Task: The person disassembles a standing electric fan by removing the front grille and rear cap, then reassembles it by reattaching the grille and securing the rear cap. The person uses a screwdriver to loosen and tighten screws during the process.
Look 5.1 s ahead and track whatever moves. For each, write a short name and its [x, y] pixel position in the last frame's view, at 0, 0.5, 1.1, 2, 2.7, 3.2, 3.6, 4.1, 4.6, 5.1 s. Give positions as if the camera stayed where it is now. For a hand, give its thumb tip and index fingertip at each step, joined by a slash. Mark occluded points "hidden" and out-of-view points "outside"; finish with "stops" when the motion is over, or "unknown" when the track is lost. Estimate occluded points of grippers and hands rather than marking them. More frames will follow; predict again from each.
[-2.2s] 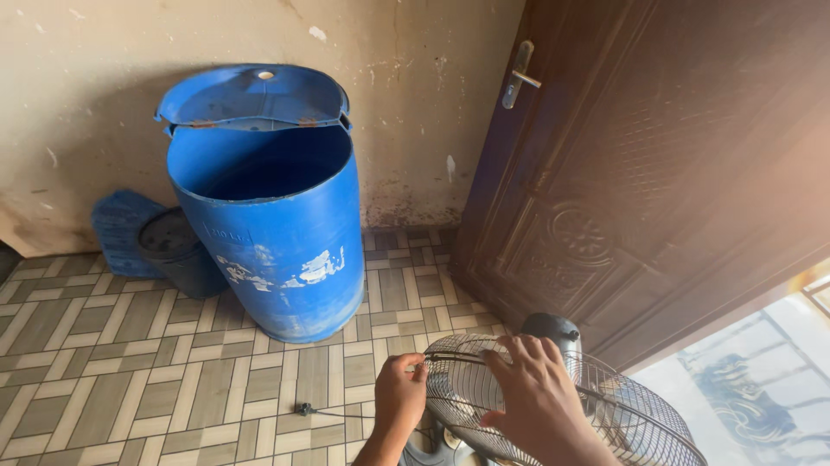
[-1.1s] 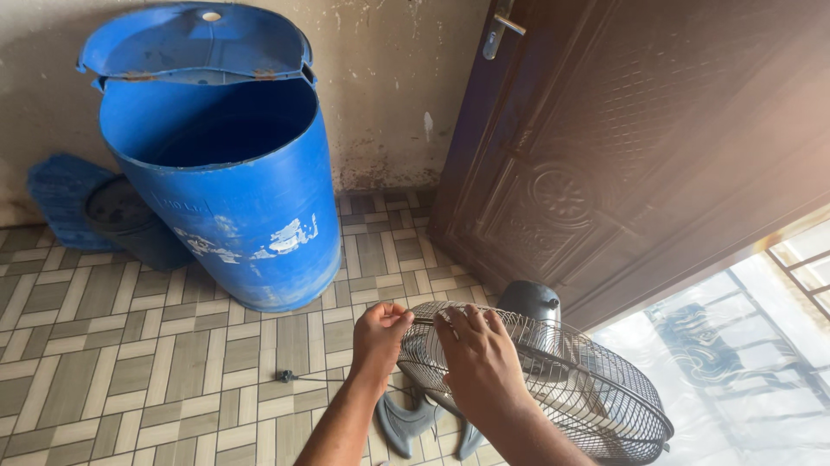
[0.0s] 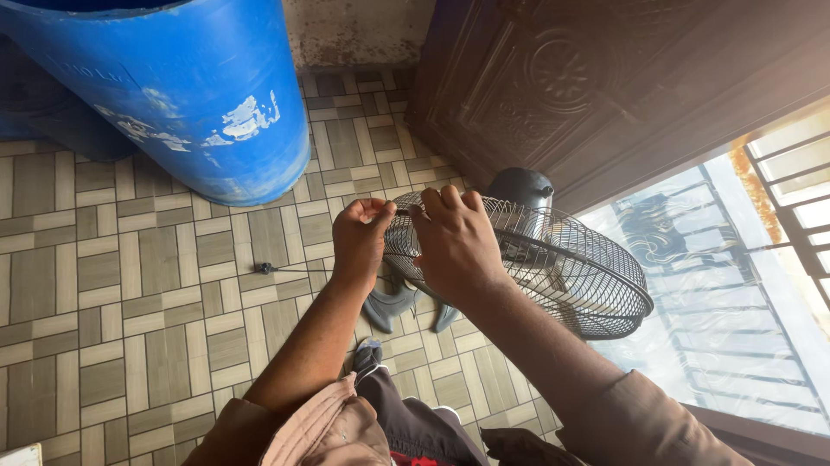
standing fan with wire grille: [516, 265] [520, 265] [521, 270] [530, 266] [534, 265] [497, 263] [497, 263] [494, 240] [488, 241] [512, 246]
left hand: [393, 205]/[390, 207] [396, 206]/[393, 204] [389, 214]/[389, 211] [400, 214]/[401, 215] [405, 220]/[392, 221] [399, 178]/[388, 174] [683, 288]/[681, 214] [606, 331]/[651, 278] [597, 304]/[622, 274] [599, 308]/[622, 275]
right hand: [415, 265]/[412, 206] [417, 262]/[417, 203] [425, 248]/[422, 209] [429, 269]/[426, 208] [426, 268]/[423, 212] [482, 271]/[498, 231] [667, 360]/[669, 347] [603, 305]/[587, 295] [598, 297]/[582, 297] [613, 308]/[616, 295]

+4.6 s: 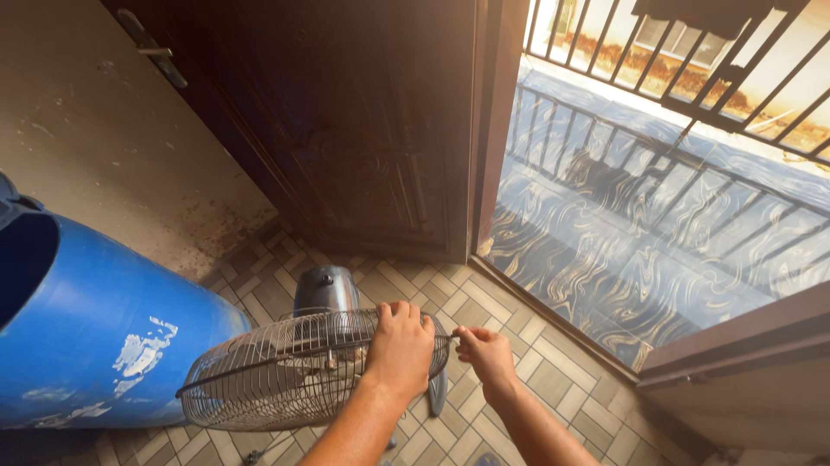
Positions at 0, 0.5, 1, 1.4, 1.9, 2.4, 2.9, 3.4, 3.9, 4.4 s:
left hand: [414, 362]/[419, 317] [417, 365]/[418, 319] [420, 366]/[417, 312] [422, 367]/[414, 317] [421, 352]/[417, 317] [424, 352]/[423, 321] [424, 352]/[424, 321] [425, 361]/[414, 316] [431, 379]/[419, 348] [442, 390]/[435, 357]
right hand: [461, 327]/[455, 333] [451, 342]/[451, 325] [454, 333]/[453, 326] [448, 334]/[445, 323] [448, 343]/[450, 315] [420, 385]/[455, 314] [419, 380]/[453, 319] [433, 386]/[458, 325] [419, 377]/[436, 311] [467, 366]/[491, 325]

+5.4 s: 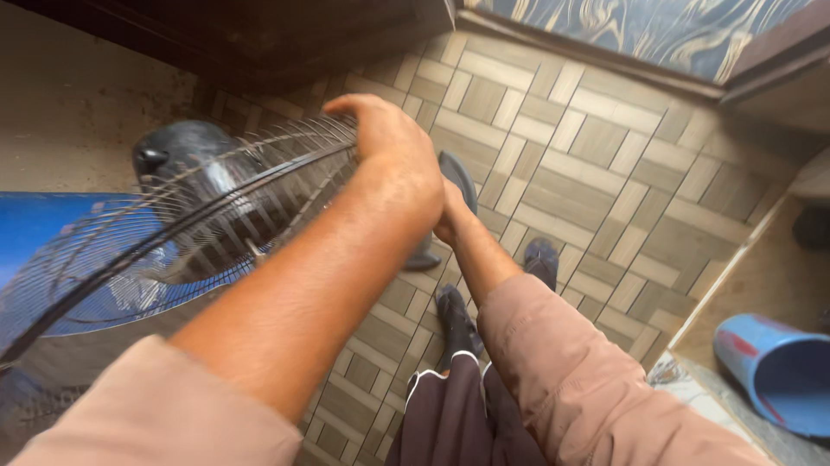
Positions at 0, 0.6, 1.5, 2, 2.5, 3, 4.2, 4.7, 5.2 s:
standing fan with wire grille: [175, 246] [243, 216] [237, 236] [245, 265] [233, 259] [241, 257] [193, 381] [193, 381] [266, 268]
left hand: [407, 200]/[391, 147] [377, 209]/[389, 139] [382, 215]/[386, 135] [421, 187]/[399, 151] [428, 159]/[415, 143] [411, 198]/[397, 122] [153, 463]/[3, 458] [210, 445]/[205, 434] [252, 342]/[261, 319]
right hand: [423, 164]/[406, 168] [408, 183]/[398, 186] [413, 171]/[402, 171] [405, 173]/[397, 159] [401, 185]/[404, 163] [391, 232]/[390, 185] [165, 413]/[124, 357] outside [257, 399]/[205, 375]

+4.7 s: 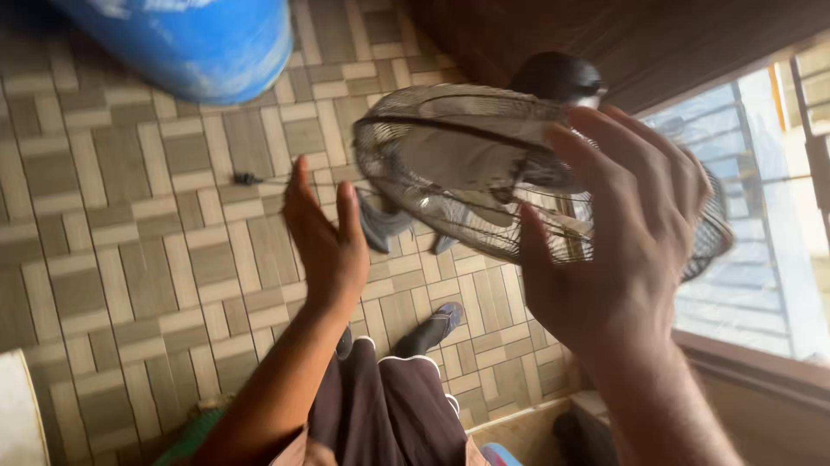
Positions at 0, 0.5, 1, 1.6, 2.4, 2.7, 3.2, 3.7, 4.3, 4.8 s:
standing fan with wire grille: [532, 181] [547, 178] [571, 197] [583, 195] [590, 184] [591, 183] [604, 182] [552, 139] [481, 144] [472, 150]
left hand: [360, 191]/[308, 160] [360, 151]/[366, 144] [373, 160]/[375, 154] [373, 159]/[374, 157] [375, 162]/[386, 169] [379, 161]/[390, 170] [360, 159]/[377, 157] [365, 188]/[393, 190] [381, 187]/[408, 186] [378, 179]/[414, 173]
right hand: [533, 208]/[570, 144] [369, 205]/[350, 122] [375, 177]/[365, 132] [372, 184]/[372, 154] [371, 182]/[372, 153] [373, 184]/[376, 160] [336, 241]/[316, 219] [472, 236]/[463, 233] [473, 203]/[453, 193] [456, 196]/[442, 189]

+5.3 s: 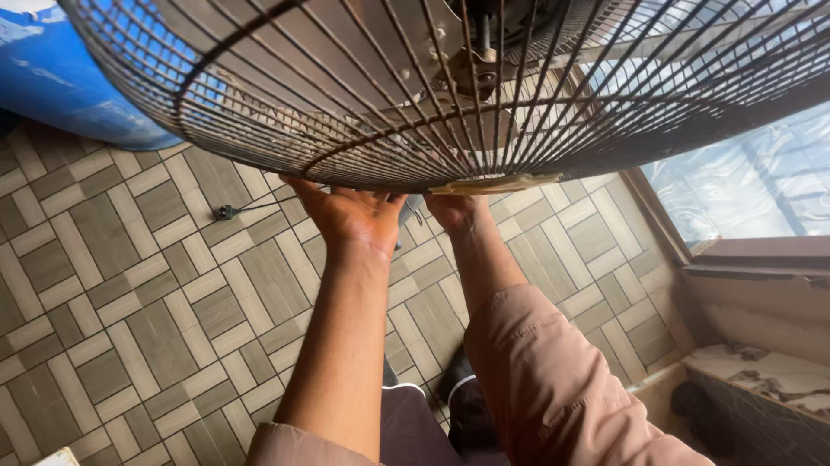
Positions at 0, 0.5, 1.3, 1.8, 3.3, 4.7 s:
standing fan with wire grille: [460, 71] [460, 63] [509, 132] [461, 273] [472, 245] [546, 192]
left hand: [274, 181]/[337, 154] [270, 171]/[328, 140] outside/[380, 407] unknown
right hand: [455, 148]/[439, 145] [443, 154]/[439, 145] [560, 414]/[538, 382] unknown

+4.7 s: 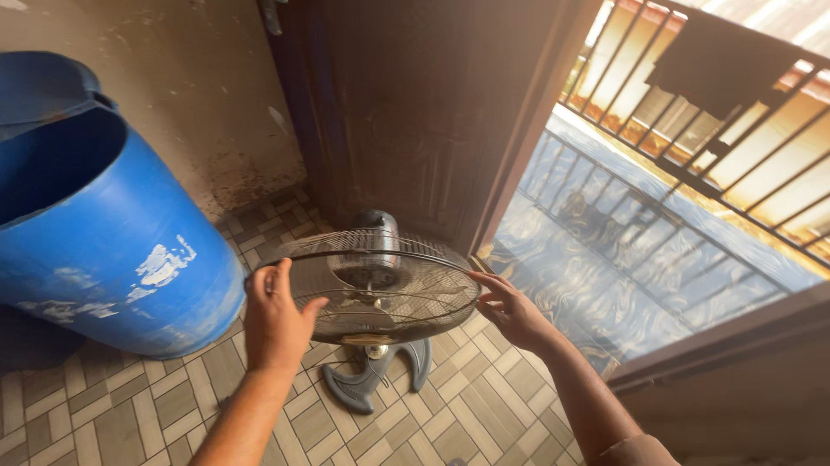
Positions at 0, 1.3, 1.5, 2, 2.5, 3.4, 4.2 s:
standing fan with wire grille: [366, 285] [363, 299] [363, 299] [363, 299] [363, 299] [363, 299] [345, 293]
left hand: [324, 302]/[283, 262] [316, 315]/[281, 276] [322, 322]/[283, 284] [242, 349]/[220, 330] [257, 363]/[236, 346] [306, 316]/[279, 269] [300, 320]/[242, 265]
right hand: [478, 304]/[471, 274] [485, 280]/[484, 269] [359, 298]/[359, 263] [314, 325]/[280, 278] [313, 327]/[284, 288] [354, 312]/[352, 242] [407, 326]/[446, 255]

